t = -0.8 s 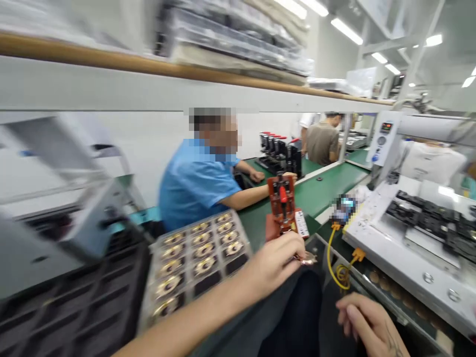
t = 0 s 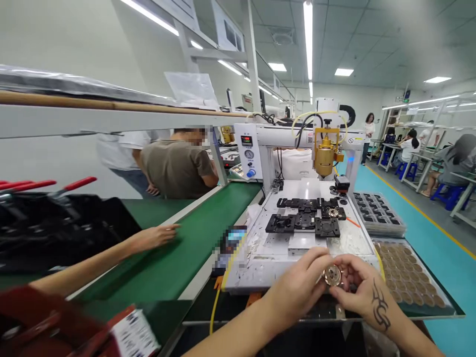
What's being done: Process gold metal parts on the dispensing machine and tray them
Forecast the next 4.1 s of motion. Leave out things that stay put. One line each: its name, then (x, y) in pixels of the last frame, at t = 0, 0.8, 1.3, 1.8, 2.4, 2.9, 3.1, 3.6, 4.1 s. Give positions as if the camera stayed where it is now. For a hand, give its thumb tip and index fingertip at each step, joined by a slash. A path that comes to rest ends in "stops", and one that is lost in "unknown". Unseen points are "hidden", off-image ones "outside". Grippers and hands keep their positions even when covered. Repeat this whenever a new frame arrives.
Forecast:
gold ring-shaped metal part: (332, 275) (369, 220) (334, 210) (335, 209) (330, 213) stops
gold ring-shaped metal part: (333, 212) (324, 201) (319, 195) (293, 215) (300, 290) (298, 313) (296, 316) stops
left hand: (324, 277)/(336, 268) (340, 214)/(333, 210) (324, 201)/(321, 196) (300, 224)/(299, 216) (305, 306)/(306, 284) (313, 336)/(309, 303) (315, 344)/(308, 306) (312, 346)/(307, 302) (312, 349)/(306, 308)
right hand: (329, 291)/(328, 266) (367, 225)/(369, 218) (332, 215)/(335, 211) (330, 213)/(332, 212) (333, 276)/(326, 266) (315, 323)/(312, 302) (314, 326)/(310, 305) (316, 322)/(312, 305) (316, 328)/(313, 304)

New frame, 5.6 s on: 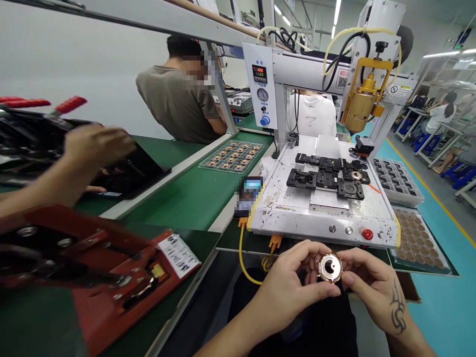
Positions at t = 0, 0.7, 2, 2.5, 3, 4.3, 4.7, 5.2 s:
gold ring-shaped metal part: (330, 268) (330, 267) (293, 275) (319, 270) (325, 273) (331, 271) (332, 265) (329, 274)
left hand: (342, 294)/(332, 258) (341, 290)/(334, 256) (296, 288)/(294, 266) (323, 289)/(323, 267) (326, 288)/(330, 268) (331, 290)/(335, 270) (333, 280)/(336, 261) (334, 292)/(333, 267)
right hand: (341, 274)/(336, 257) (341, 276)/(335, 260) (387, 232)/(396, 231) (337, 254)/(332, 251) (352, 262)/(347, 260) (356, 281)/(352, 282) (369, 276)/(367, 277) (366, 278)/(362, 267)

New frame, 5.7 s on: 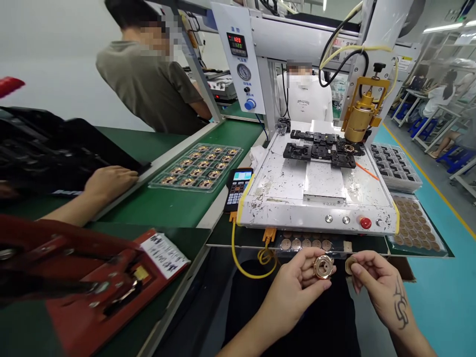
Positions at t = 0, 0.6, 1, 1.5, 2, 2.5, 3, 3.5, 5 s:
gold ring-shaped metal part: (324, 267) (323, 264) (325, 267) (323, 270) (325, 273) (326, 275) (326, 273) (314, 268) (238, 265)
small brown disc: (350, 266) (352, 261) (346, 262) (340, 271) (325, 274) (325, 275) hidden hidden hidden
left hand: (333, 286)/(326, 258) (335, 282)/(326, 250) (321, 262)/(329, 250) (315, 268)/(324, 253) (317, 270)/(326, 255) (319, 271)/(329, 255) (324, 278)/(330, 259) (313, 279)/(312, 273) unknown
right hand: (352, 265)/(350, 261) (353, 259)/(353, 261) (349, 256)/(349, 262) (343, 262)/(347, 275) (332, 269)/(337, 280) (329, 268)/(336, 280) (329, 272)/(337, 282) (314, 269)/(319, 272) (228, 288)/(221, 263)

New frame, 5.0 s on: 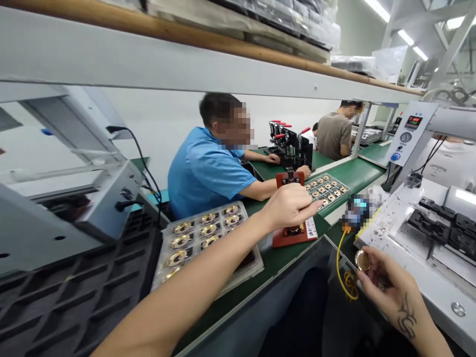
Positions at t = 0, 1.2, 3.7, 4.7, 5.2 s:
gold ring-shaped metal part: (363, 261) (304, 224) (295, 230) stops
gold ring-shaped metal part: hidden (286, 225) hidden (132, 248) (132, 248)
red-handled toggle press lever: (292, 193) (295, 161) (279, 185) (296, 193) (296, 193)
left hand: (323, 199)/(298, 212) (289, 234)/(290, 230) (143, 241)/(135, 242) (219, 265)/(230, 263) (221, 269)/(232, 265)
right hand: (360, 269)/(360, 250) (301, 228)/(301, 224) (287, 194)/(279, 204) (317, 200)/(320, 200) (334, 186)/(336, 188)

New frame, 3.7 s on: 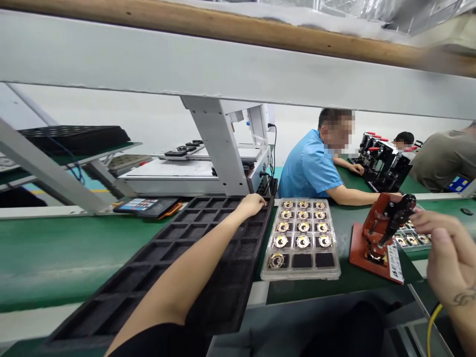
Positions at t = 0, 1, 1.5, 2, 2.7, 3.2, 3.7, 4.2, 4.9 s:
full clear tray of gold parts: (413, 236) (415, 222) (423, 222) outside outside outside (352, 329) (315, 282) (317, 297)
partly filled clear tray of gold parts: (302, 238) (302, 238) (302, 238) (302, 238) (302, 238) (307, 238) (312, 235) (316, 236) (320, 264)
red-handled toggle press lever: (405, 209) (415, 224) stops
left hand: (271, 202)/(267, 200) (339, 260)/(343, 262) (341, 266)/(345, 266) (386, 299)/(389, 302) outside (294, 275)/(303, 270) (298, 262)/(303, 256) (301, 258)/(303, 247) (305, 313)/(312, 318)
right hand: (436, 230)/(416, 234) (403, 231)/(407, 233) (439, 227)/(439, 230) outside unknown

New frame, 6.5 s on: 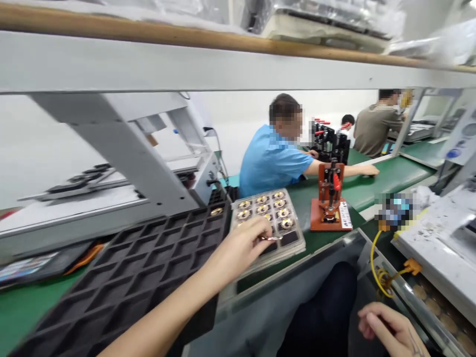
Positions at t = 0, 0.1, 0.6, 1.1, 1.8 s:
gold ring-shaped metal part: (269, 238) (319, 239) outside outside outside
left hand: (271, 238)/(269, 243) (309, 235)/(312, 244) outside outside outside

